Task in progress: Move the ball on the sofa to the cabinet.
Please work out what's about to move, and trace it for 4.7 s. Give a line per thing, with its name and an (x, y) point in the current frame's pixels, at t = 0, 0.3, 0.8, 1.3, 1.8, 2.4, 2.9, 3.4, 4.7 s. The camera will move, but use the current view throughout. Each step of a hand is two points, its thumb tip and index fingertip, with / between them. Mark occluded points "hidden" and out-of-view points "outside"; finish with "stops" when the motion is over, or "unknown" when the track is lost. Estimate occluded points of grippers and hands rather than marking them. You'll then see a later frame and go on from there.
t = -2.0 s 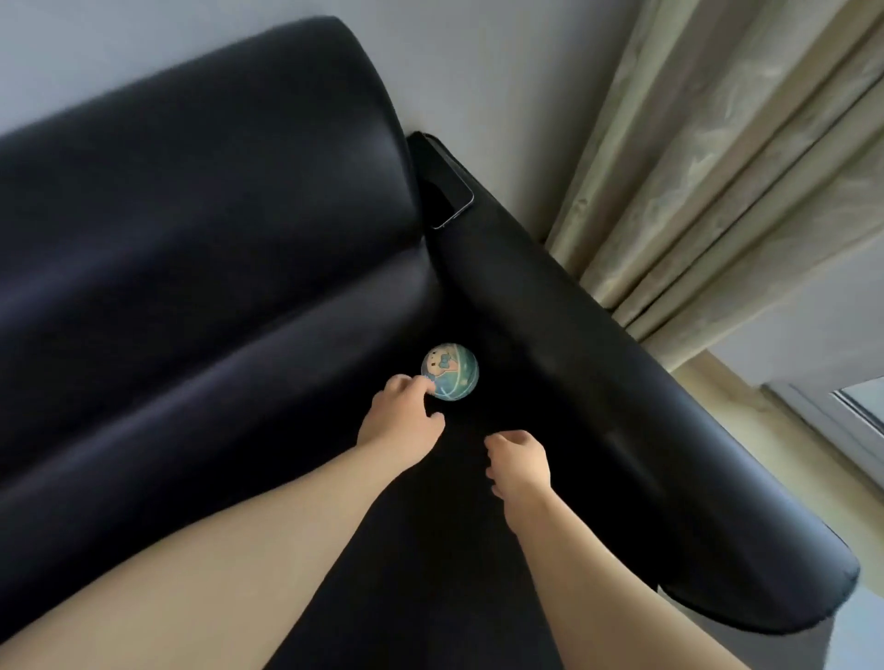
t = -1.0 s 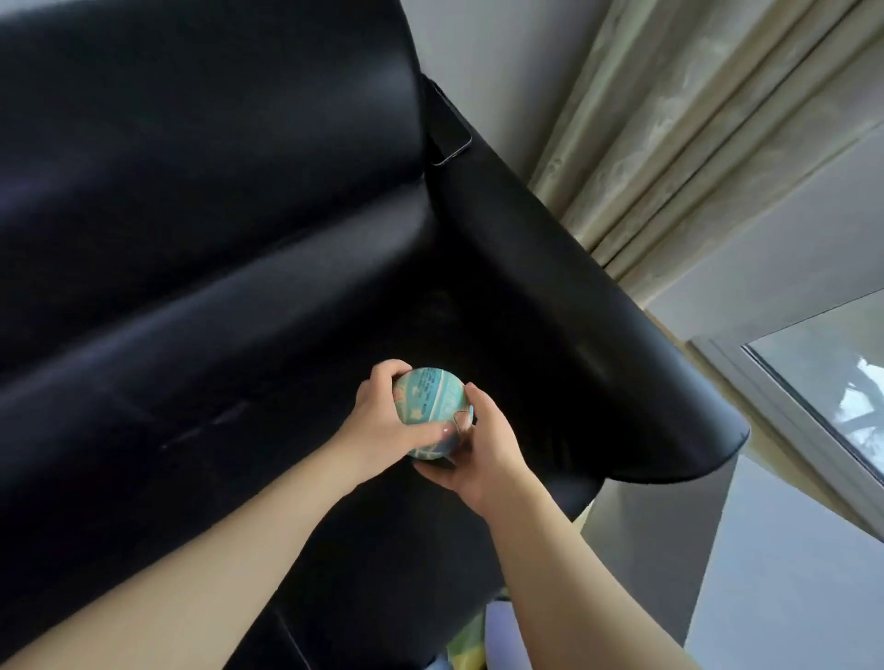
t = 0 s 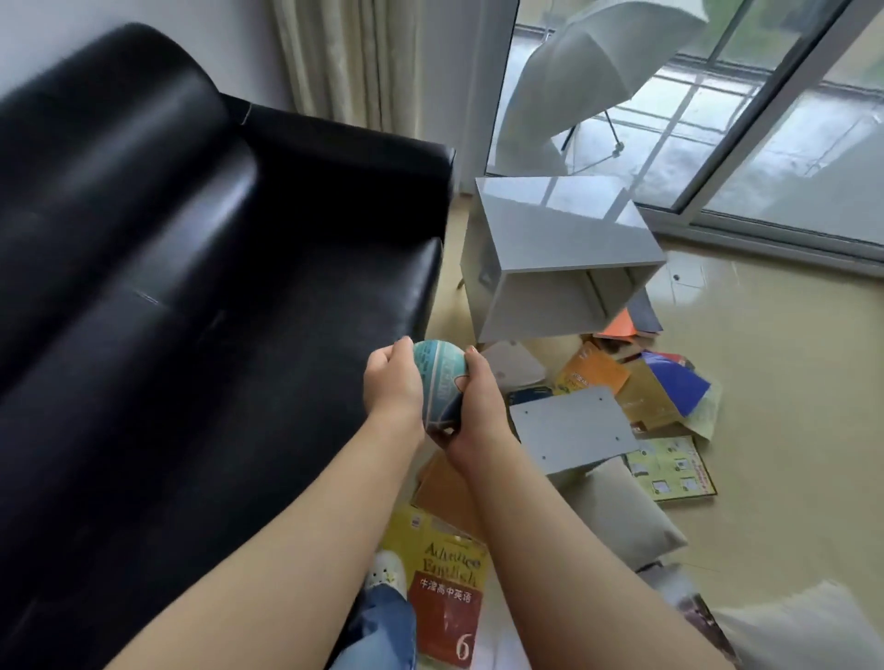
teal patterned ball: (437, 385) (574, 588) outside outside outside outside outside outside outside
left hand: (406, 337)/(411, 345) (553, 546)/(557, 544) outside outside outside outside outside outside outside
right hand: (461, 353)/(433, 366) (606, 546)/(565, 539) outside outside outside outside outside outside outside

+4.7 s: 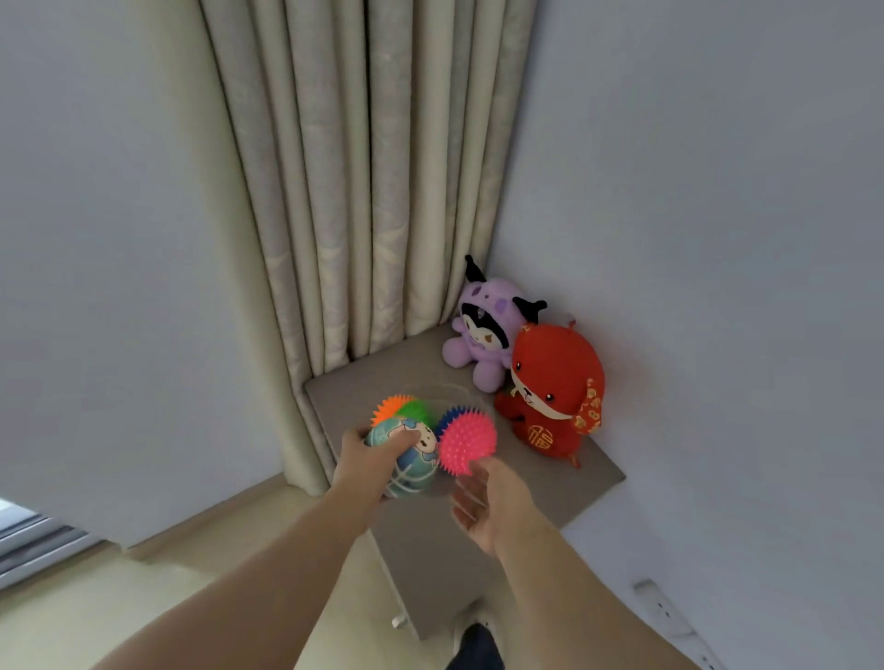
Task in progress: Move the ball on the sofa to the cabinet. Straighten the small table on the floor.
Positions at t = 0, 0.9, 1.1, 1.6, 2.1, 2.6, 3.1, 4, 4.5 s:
teal patterned ball: (403, 456) (439, 369) (436, 373) (444, 391) (436, 380) (436, 380) (436, 380) hidden hidden
pink and blue spiky ball: (466, 439) (462, 437) (463, 441) (461, 446) (455, 445) (446, 438) (447, 428) hidden hidden
left hand: (417, 428)/(383, 429) (459, 369)/(429, 344) (454, 375)/(429, 353) (453, 392)/(445, 362) (433, 428)/(412, 390) (413, 425)/(404, 377) (393, 418)/(356, 385) unknown
right hand: (469, 464)/(458, 467) (458, 419)/(470, 403) (461, 429)/(470, 411) (466, 437)/(470, 414) (466, 429)/(473, 407) (457, 425)/(465, 404) (442, 413)/(444, 398) unknown

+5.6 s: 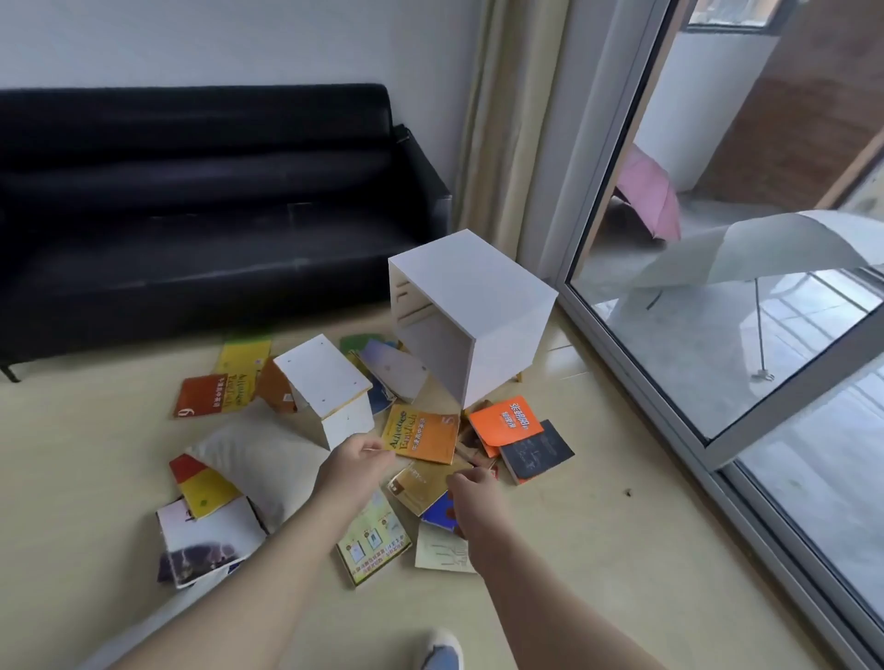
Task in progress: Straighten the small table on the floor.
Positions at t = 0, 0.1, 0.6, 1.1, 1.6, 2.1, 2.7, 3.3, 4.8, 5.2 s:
white open-front side table: (470, 314) (470, 314) (470, 314) (470, 314) (470, 314) (469, 305) (471, 310) (485, 291) (524, 241) (527, 233)
left hand: (390, 449)/(388, 441) (378, 408)/(378, 404) (384, 287)/(385, 288) (415, 238)/(416, 239) (425, 253)/(428, 251) (431, 289)/(447, 270) (416, 311)/(438, 293) (452, 282)/(466, 279) (507, 247)/(517, 244) (515, 246)/(524, 243)
right hand: (453, 478)/(445, 472) (446, 439)/(441, 435) (446, 319)/(443, 321) (462, 283)/(461, 285) (445, 275)/(450, 280) (440, 295)/(451, 284) (433, 323)/(452, 307) (455, 314)/(471, 299) (512, 262)/(520, 251) (522, 256)/(528, 247)

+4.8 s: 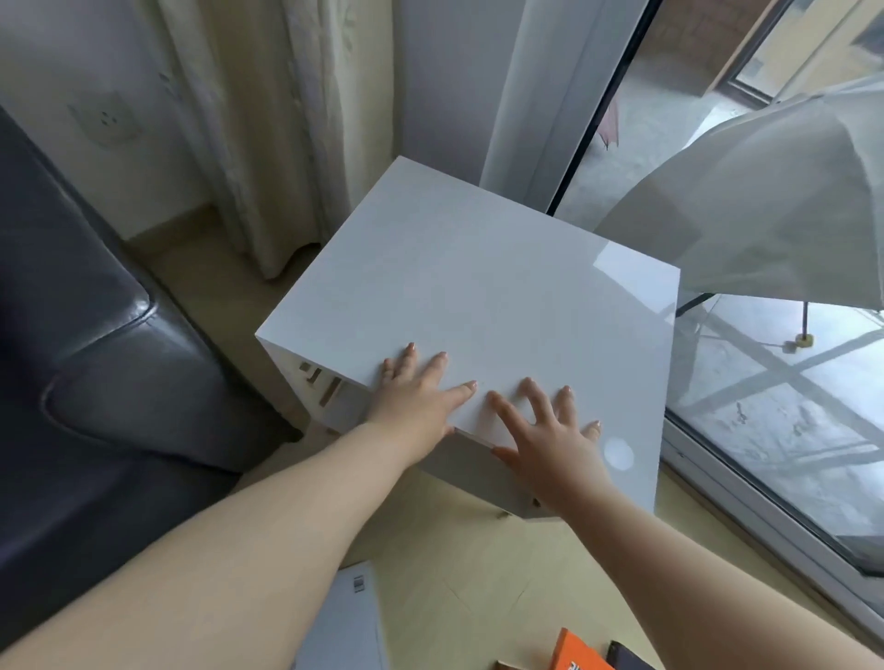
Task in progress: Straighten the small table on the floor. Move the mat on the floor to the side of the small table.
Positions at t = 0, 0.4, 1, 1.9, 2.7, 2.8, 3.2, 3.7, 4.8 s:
white open-front side table: (477, 332) (481, 310) outside stops
small white stool: outside outside outside outside outside outside outside outside (483, 606)
left hand: (455, 411)/(475, 371) (473, 388)/(489, 352) (414, 525)/(435, 468) outside outside outside outside outside (394, 571)/(383, 542)
right hand: (490, 452)/(489, 390) (509, 419)/(506, 366) (458, 528)/(478, 455) outside outside outside outside outside (550, 653)/(557, 647)

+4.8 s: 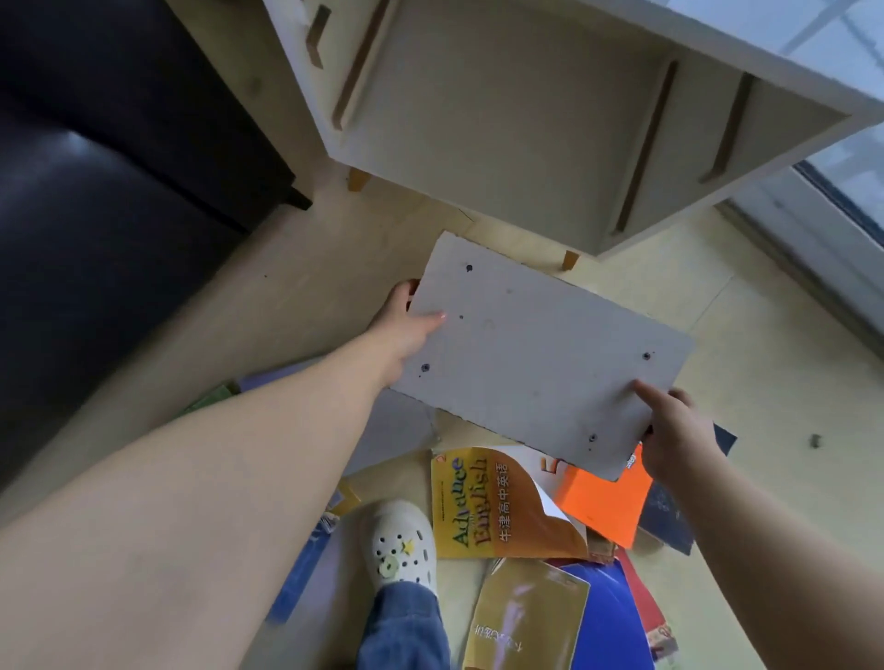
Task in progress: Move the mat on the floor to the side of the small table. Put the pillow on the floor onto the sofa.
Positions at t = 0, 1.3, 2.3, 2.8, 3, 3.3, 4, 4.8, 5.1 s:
small white stool: (541, 354) (409, 410) (414, 474) (396, 503) stops
left hand: (443, 308)/(426, 285) (280, 386)/(282, 356) (283, 482)/(278, 449) (239, 625)/(220, 559) outside outside outside outside unknown
right hand: (629, 382)/(633, 380) (505, 443)/(524, 412) (500, 534)/(511, 515) (444, 651)/(479, 596) outside outside outside outside unknown

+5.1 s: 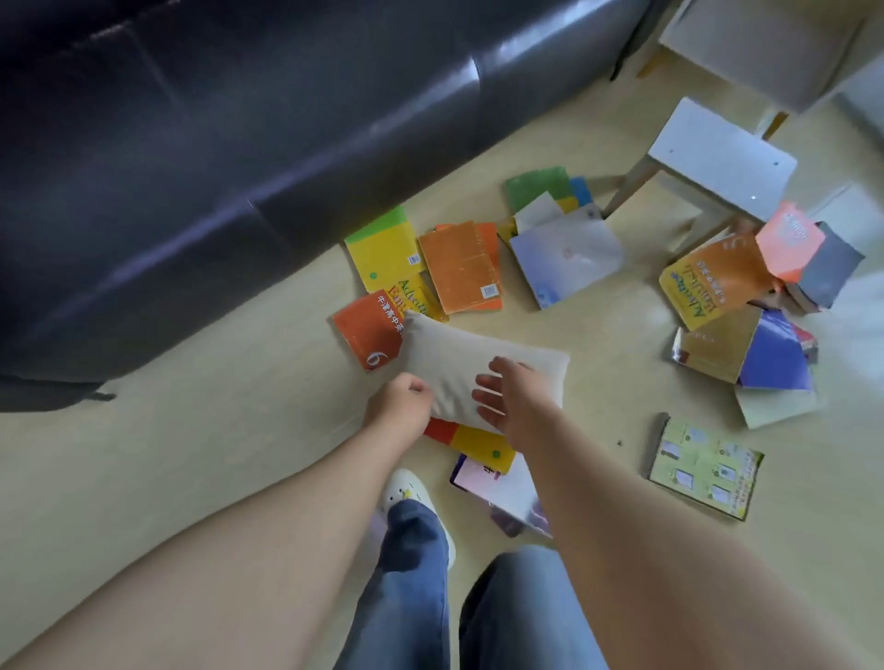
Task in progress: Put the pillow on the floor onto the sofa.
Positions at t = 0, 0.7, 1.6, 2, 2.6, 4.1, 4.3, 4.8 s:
square light grey pillow: (576, 610) (576, 610) (609, 599) (613, 592) (616, 661) (141, 487) (119, 375) outside
left hand: (425, 387)/(435, 390) outside outside outside/(517, 668) outside unknown
right hand: (490, 367)/(484, 369) outside outside outside outside unknown

